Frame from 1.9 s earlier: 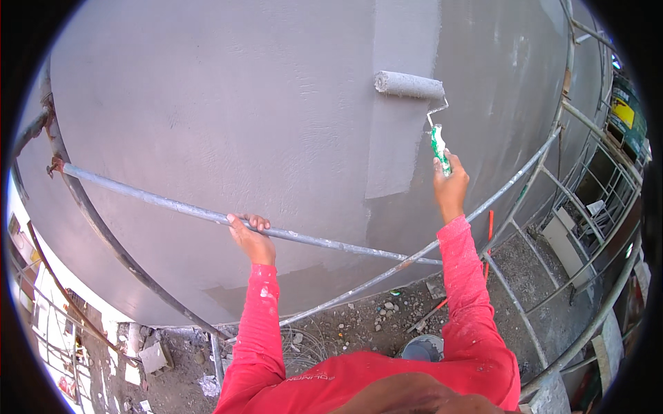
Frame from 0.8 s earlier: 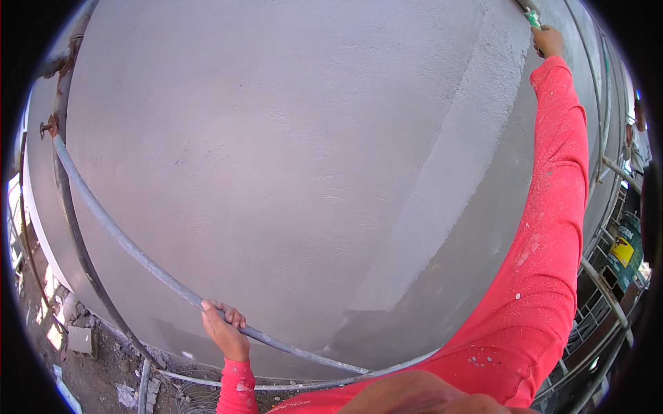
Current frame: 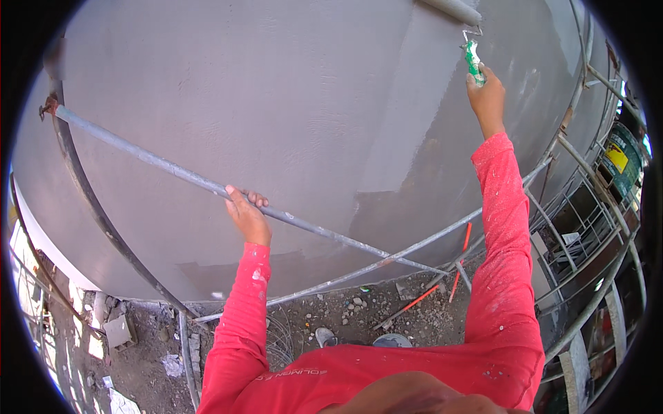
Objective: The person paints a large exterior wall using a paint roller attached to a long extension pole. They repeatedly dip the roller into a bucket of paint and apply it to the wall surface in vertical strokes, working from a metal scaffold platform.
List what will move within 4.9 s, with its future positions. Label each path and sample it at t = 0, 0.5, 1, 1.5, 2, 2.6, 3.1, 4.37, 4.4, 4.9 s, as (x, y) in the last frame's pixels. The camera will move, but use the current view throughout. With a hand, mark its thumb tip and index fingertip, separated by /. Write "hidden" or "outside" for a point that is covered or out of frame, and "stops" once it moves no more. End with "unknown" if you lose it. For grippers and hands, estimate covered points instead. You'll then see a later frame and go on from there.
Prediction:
paint roller with green and white handle: (454, 9) (402, 135) (376, 202) (440, 291) (391, 358) (382, 357) (386, 356) (389, 361) (392, 359) (423, 340)
left hand: (226, 188)/(242, 195) (226, 186)/(241, 194) (222, 185)/(237, 193) (211, 185)/(219, 196) (205, 173)/(209, 179) (196, 177)/(193, 178) (219, 176)/(213, 175) (229, 188)/(227, 186) (233, 189)/(231, 187) (269, 196)/(266, 201)
right hand: (470, 76)/(478, 65) (418, 208)/(426, 195) (395, 254)/(402, 245) (420, 345)/(427, 343) (383, 371)/(383, 374) (381, 366)/(380, 370) (383, 366)/(380, 370) (382, 373)/(380, 380) (383, 373)/(380, 379) (411, 369)/(408, 372)

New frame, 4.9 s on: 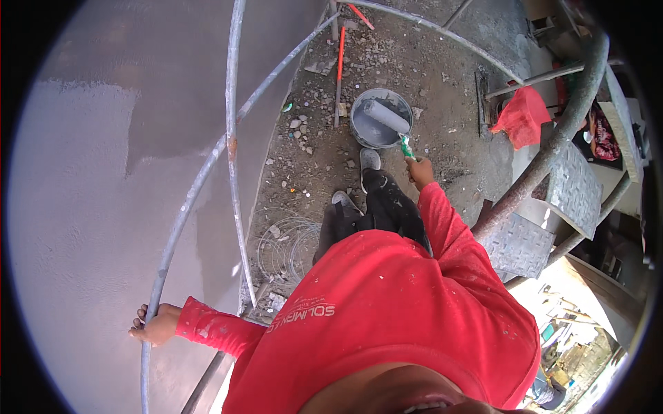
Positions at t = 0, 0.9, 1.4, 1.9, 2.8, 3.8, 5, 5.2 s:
paint roller with green and white handle: (386, 116) hidden hidden hidden hidden hidden (125, 44) (154, 60)
left hand: (130, 331)/(135, 325) (137, 326)/(144, 317) (138, 323)/(146, 317) (136, 319)/(143, 311) (147, 318)/(154, 311) (138, 315)/(146, 311) (135, 319)/(141, 312) (133, 318)/(140, 311)

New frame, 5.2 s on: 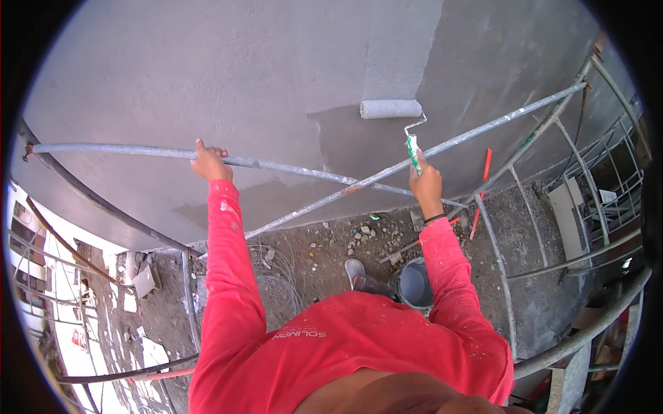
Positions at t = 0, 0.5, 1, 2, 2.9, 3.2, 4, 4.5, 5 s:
paint roller with green and white handle: (392, 109) (403, 31) hidden hidden outside (368, 47) (333, 66) outside hidden
left hand: (200, 139)/(204, 145) (201, 140)/(205, 146) (202, 140)/(208, 147) (202, 152)/(208, 160) (211, 137)/(215, 145) (211, 137)/(215, 143) (214, 134)/(221, 138) (216, 134)/(221, 137) (219, 137)/(220, 144)
right hand: (415, 167)/(420, 150) (426, 113)/(435, 95) outside unknown

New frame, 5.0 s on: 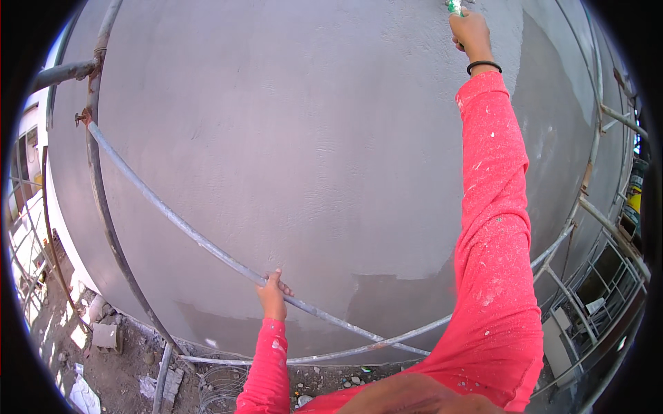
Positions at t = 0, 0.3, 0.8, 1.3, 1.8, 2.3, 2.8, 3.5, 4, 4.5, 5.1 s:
paint roller with green and white handle: (454, 6) (445, 41) (422, 113) (393, 186) (361, 286) (484, 354) outside outside outside outside outside
left hand: (276, 271)/(274, 277) (282, 281)/(278, 283) (279, 281)/(277, 279) (280, 274)/(277, 273) (278, 273)/(274, 271) (267, 269)/(261, 269) (445, 318)/(440, 297) (432, 300)/(423, 296) (429, 299)/(421, 296) (432, 300)/(423, 299) (438, 312)/(433, 306)
right hand: (453, 16)/(456, 12) outside (440, 37)/(437, 40) (386, 266)/(401, 249) (371, 340)/(382, 327) (443, 412)/(446, 408) outside outside outside outside outside

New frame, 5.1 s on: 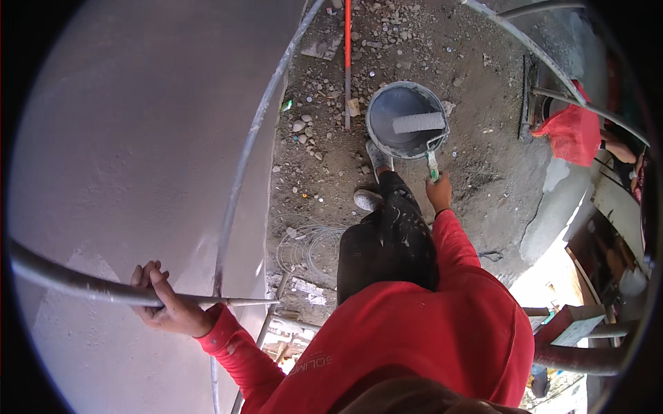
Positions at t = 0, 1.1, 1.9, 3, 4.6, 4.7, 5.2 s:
paint roller with green and white handle: (418, 123) hidden hidden hidden hidden hidden (59, 269)
left hand: (151, 272)/(143, 269) (224, 407)/(220, 393) (219, 398)/(212, 385) (225, 398)/(219, 383) (219, 399)/(212, 385) stops

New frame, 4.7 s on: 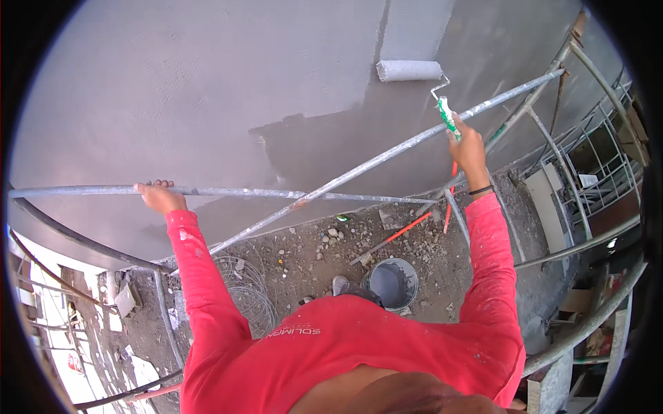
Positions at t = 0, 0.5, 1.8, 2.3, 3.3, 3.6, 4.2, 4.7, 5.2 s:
paint roller with green and white handle: (409, 71) (399, 106) hidden outside (395, 60) outside hidden hidden outside
right hand: (451, 131)/(455, 113) (449, 104)/(446, 99) unknown

